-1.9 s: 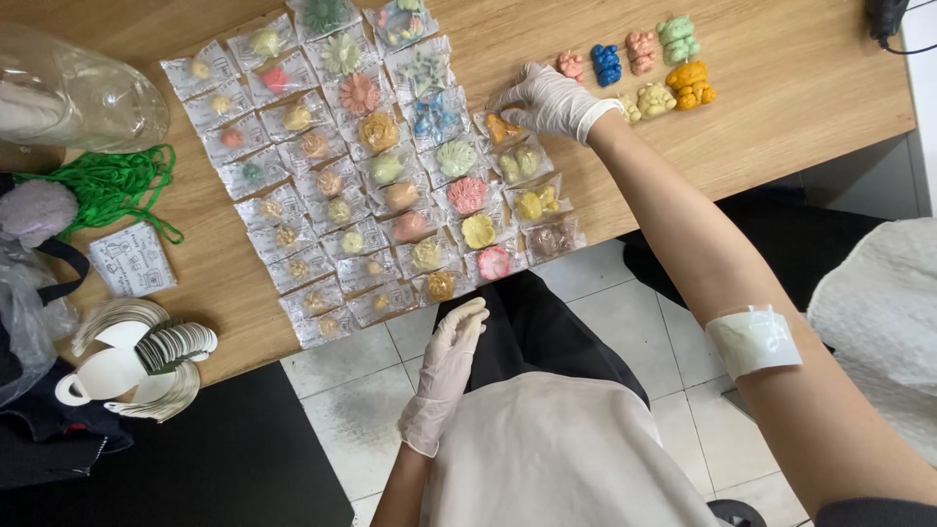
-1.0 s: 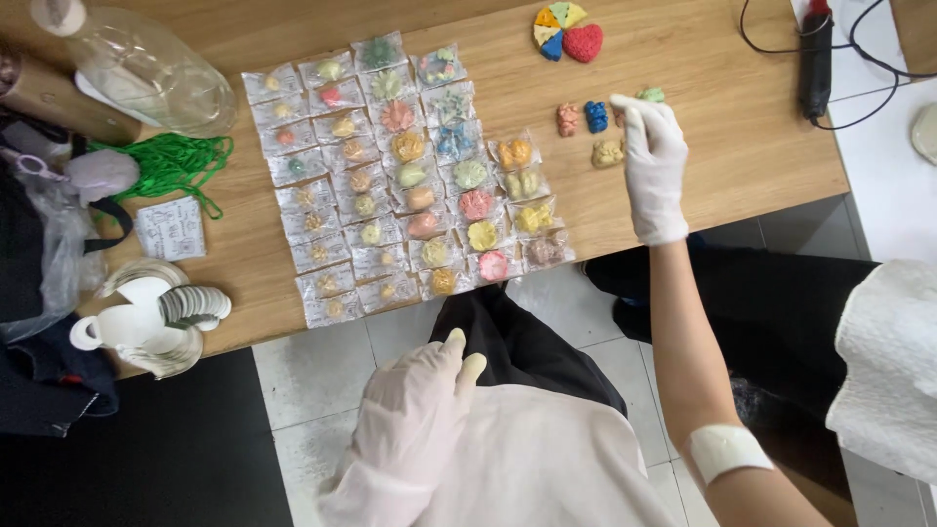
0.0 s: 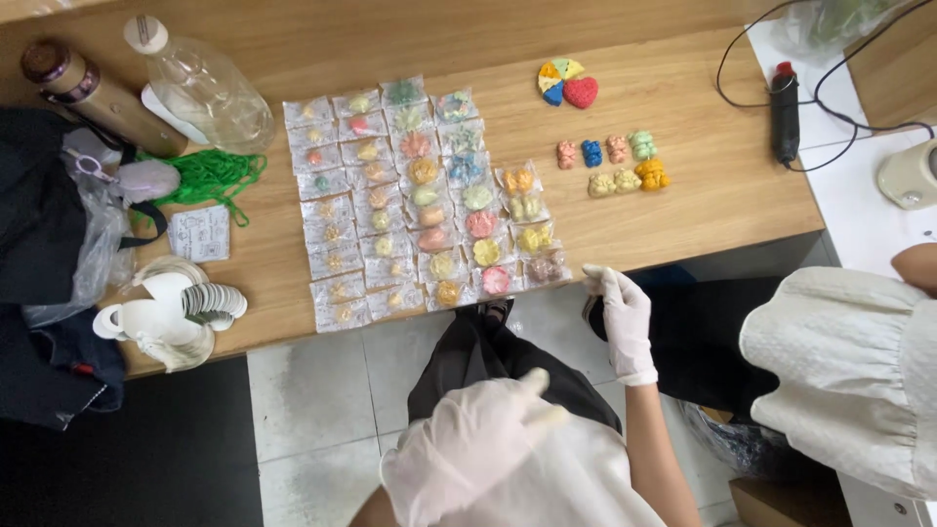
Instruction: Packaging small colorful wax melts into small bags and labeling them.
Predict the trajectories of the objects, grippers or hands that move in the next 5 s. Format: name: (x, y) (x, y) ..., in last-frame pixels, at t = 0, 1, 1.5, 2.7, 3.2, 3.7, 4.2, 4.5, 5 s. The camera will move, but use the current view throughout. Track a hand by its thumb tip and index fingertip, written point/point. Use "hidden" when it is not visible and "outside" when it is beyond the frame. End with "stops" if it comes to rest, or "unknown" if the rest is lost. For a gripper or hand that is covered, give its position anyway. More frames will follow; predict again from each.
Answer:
small clear bag with printed label: hidden hidden hidden (445, 218) (510, 252) (533, 235) (509, 232) (495, 224) (521, 255)
left hand: (554, 411)/(536, 385) (425, 351)/(408, 355) (259, 257)/(209, 248) (421, 233)/(414, 209) (493, 254)/(483, 219) (560, 250)/(517, 195) (522, 245)/(469, 207) (503, 238)/(504, 220) (515, 244)/(481, 205)
right hand: (605, 271)/(588, 270) (750, 286)/(728, 303) (700, 247)/(677, 248) (507, 230)/(513, 189) (558, 243)/(556, 227) (572, 242)/(574, 225) (539, 275)/(546, 256) (531, 292)/(531, 273) (542, 282)/(551, 248)

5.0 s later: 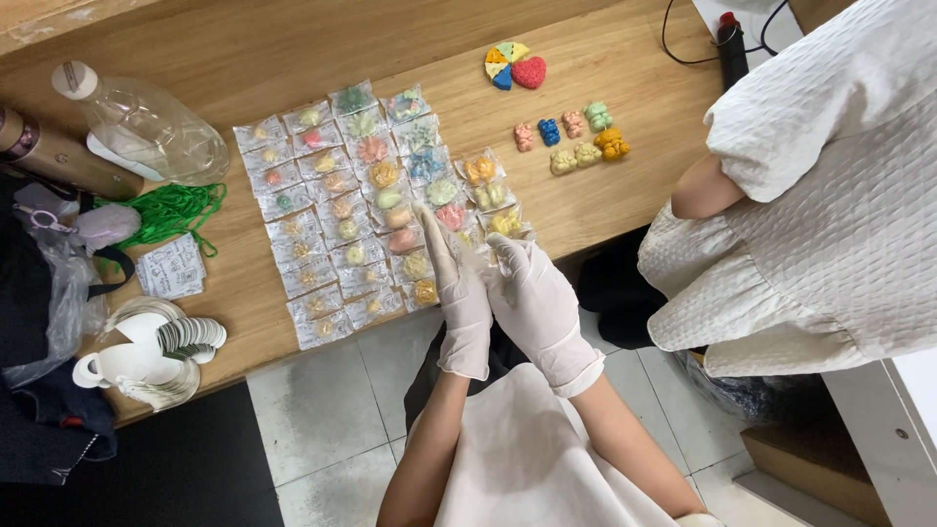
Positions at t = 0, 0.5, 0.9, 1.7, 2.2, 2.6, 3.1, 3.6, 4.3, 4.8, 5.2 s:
pink bear wax melt: (523, 136) (523, 136) (523, 136) (523, 136) (523, 136) (523, 136) (523, 136) (523, 136) (523, 136) (523, 136) (511, 222)
small clear bag with printed label: (468, 252) (482, 262) (490, 260) (497, 267) (496, 264) (507, 270) (506, 274) (504, 269) (409, 266) (430, 253) (432, 239)
left hand: (463, 240)/(422, 207) (469, 244)/(423, 210) (475, 256)/(464, 212) (488, 260)/(457, 215) (488, 269)/(466, 227) (500, 278)/(474, 226) (496, 258)/(513, 251) (483, 247)/(496, 243) (372, 256)/(401, 234) (394, 240)/(424, 223) (391, 231)/(440, 215)
right hand: (493, 276)/(493, 240) (510, 273)/(511, 251) (497, 276)/(505, 259) (504, 274)/(512, 258) (520, 279)/(522, 267) (523, 276)/(529, 263) (521, 274)/(522, 258) (521, 267)/(529, 251) (532, 165)/(550, 158) (515, 151)/(535, 146) (515, 247)/(522, 241)

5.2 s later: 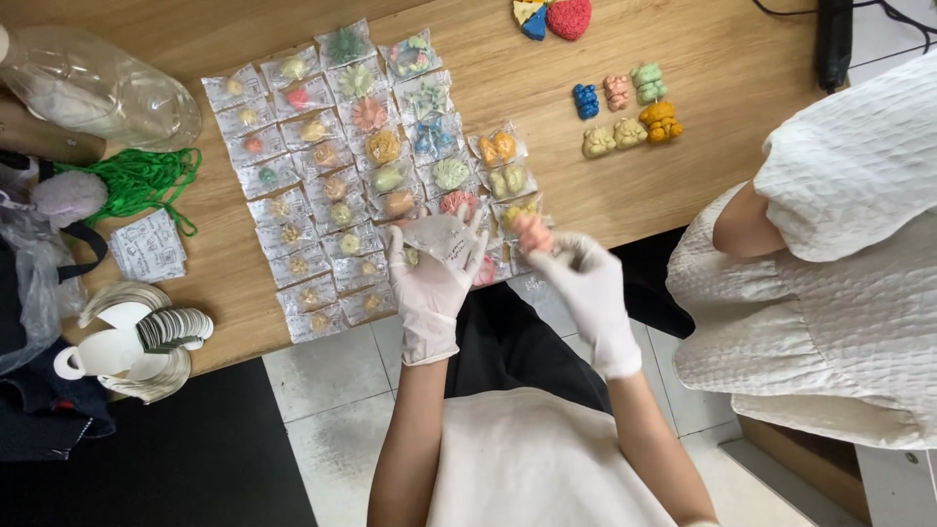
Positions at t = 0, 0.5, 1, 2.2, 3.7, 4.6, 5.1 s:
pink bear wax melt: (533, 234) (517, 307) (521, 322) (496, 335) (451, 323) (474, 343) (462, 338)
small clear bag with printed label: (438, 239) (477, 261) (489, 271) (493, 335) (481, 324) (501, 338) (493, 336)
left hand: (390, 230)/(449, 207) (416, 252)/(484, 243) (444, 288)/(497, 249) (461, 320)/(483, 307) (473, 329)/(452, 328) (502, 343)/(496, 315) (486, 336)/(481, 307)
right hand: (535, 259)/(543, 250) (521, 333)/(527, 314) (530, 345)/(542, 309) (530, 329)/(536, 316) (547, 343)/(564, 326) (531, 349)/(541, 350) (551, 342)/(568, 326)

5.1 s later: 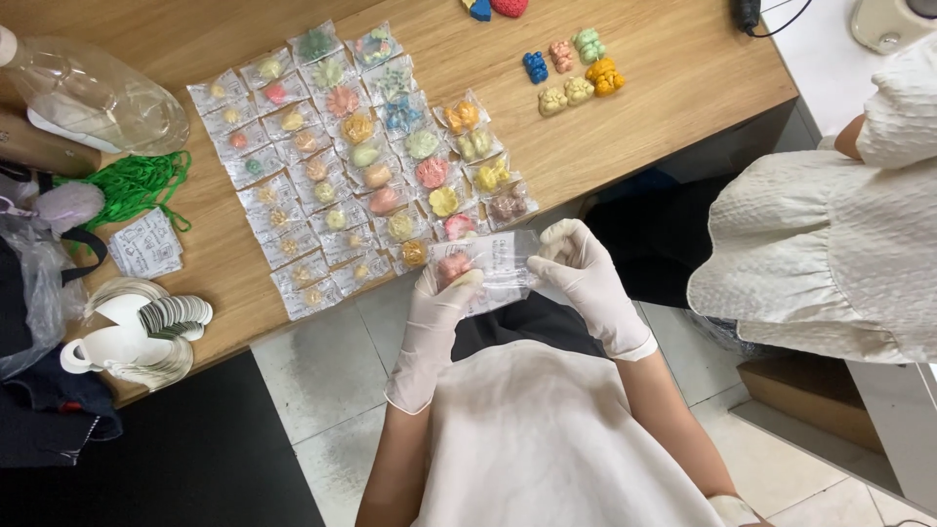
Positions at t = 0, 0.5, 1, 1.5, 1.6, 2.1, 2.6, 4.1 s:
pink bear wax melt: (454, 268) (493, 305) hidden hidden hidden (510, 333) (504, 330) (513, 291)
small clear bag with printed label: (483, 269) (512, 294) (514, 272) (516, 303) (517, 307) (507, 313) (497, 313) (510, 291)
left hand: (477, 276)/(470, 251) (485, 278)/(529, 273) (496, 270)/(501, 246) (492, 269)/(472, 215) (493, 280)/(506, 258) (487, 302)/(490, 280) (489, 317)/(493, 301) (513, 309)/(511, 278)
right hand: (535, 261)/(548, 244) (535, 287)/(523, 254) (537, 251)/(531, 215) (555, 266)/(549, 261) (557, 275)/(545, 270) (523, 300)/(516, 290) (524, 310)/(515, 302) (529, 281)/(523, 285)

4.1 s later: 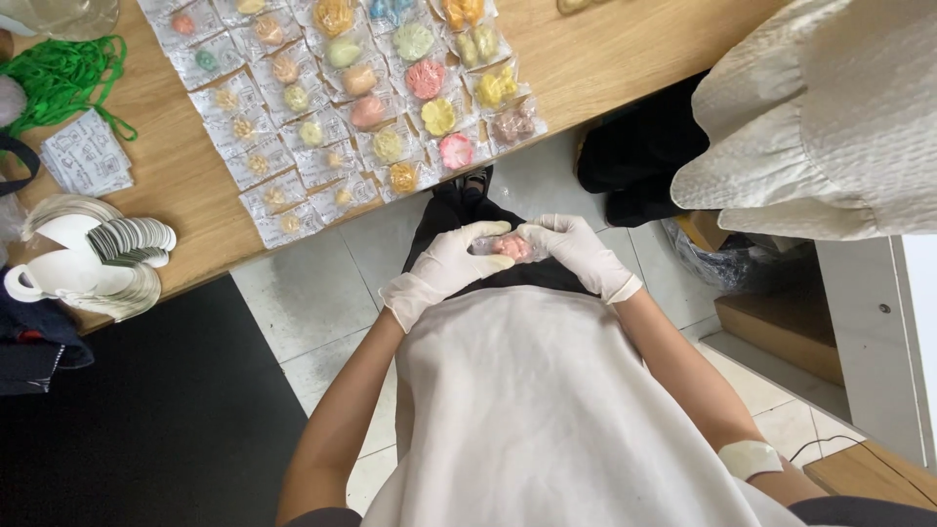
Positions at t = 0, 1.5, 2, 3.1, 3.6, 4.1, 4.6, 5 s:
pink bear wax melt: (511, 247) (453, 1) (451, 7) outside stops
small clear bag with printed label: (508, 247) outside (454, 6) outside stops
stack of labeled bags: (86, 155) (86, 155) (86, 155) (86, 155) (106, 171) (194, 183) (174, 182) (173, 176)
left hand: (507, 263)/(505, 228) (457, 1)/outside (453, 5)/(448, 1) (184, 184)/(115, 174) (152, 193)/(116, 176) (246, 200)/(216, 190) (202, 182)/(199, 194) (189, 182)/(180, 183)
right hand: (525, 232)/(518, 235) (575, 178)/(563, 177) (573, 182)/(560, 183) (558, 198)/(545, 197) (582, 208)/(573, 207) (512, 187)/(501, 182) (457, 197)/(443, 188) (467, 191)/(448, 185)

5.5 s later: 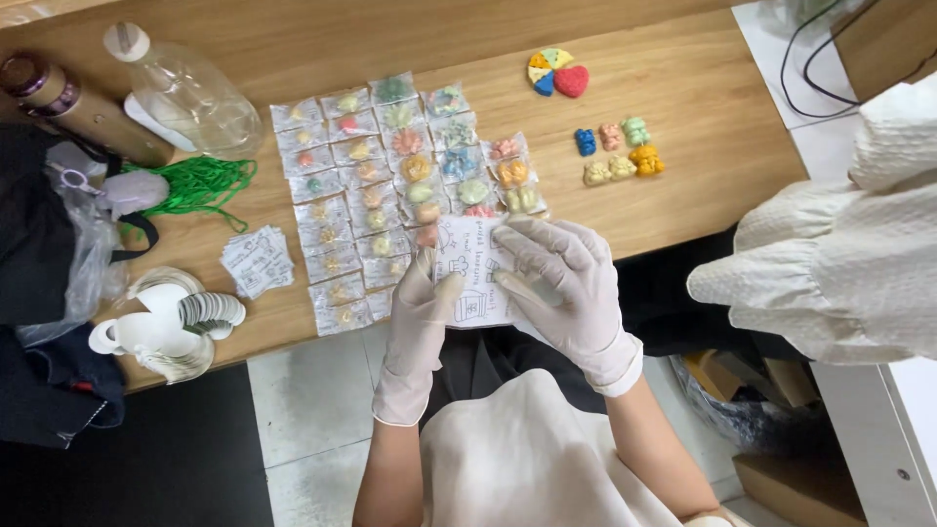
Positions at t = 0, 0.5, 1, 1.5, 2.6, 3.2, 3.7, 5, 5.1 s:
small clear bag with printed label: (471, 271) (507, 250) (506, 254) (500, 243) (492, 241) (488, 258) (511, 259) (533, 253) (534, 250)
left hand: (457, 280)/(454, 236) (501, 280)/(492, 237) (485, 281)/(467, 236) (472, 257)/(416, 234) (502, 258)/(426, 216) (493, 245)/(477, 218) (492, 262)/(474, 212) (512, 222)/(523, 227) (506, 221)/(523, 232)
right hand: (502, 280)/(502, 237) (535, 268)/(548, 231) (576, 235)/(565, 221) (556, 245)/(556, 222) (510, 279)/(513, 265) (506, 285)/(505, 261) (530, 261)/(538, 253) (545, 250)/(552, 236) (547, 246)/(554, 230)

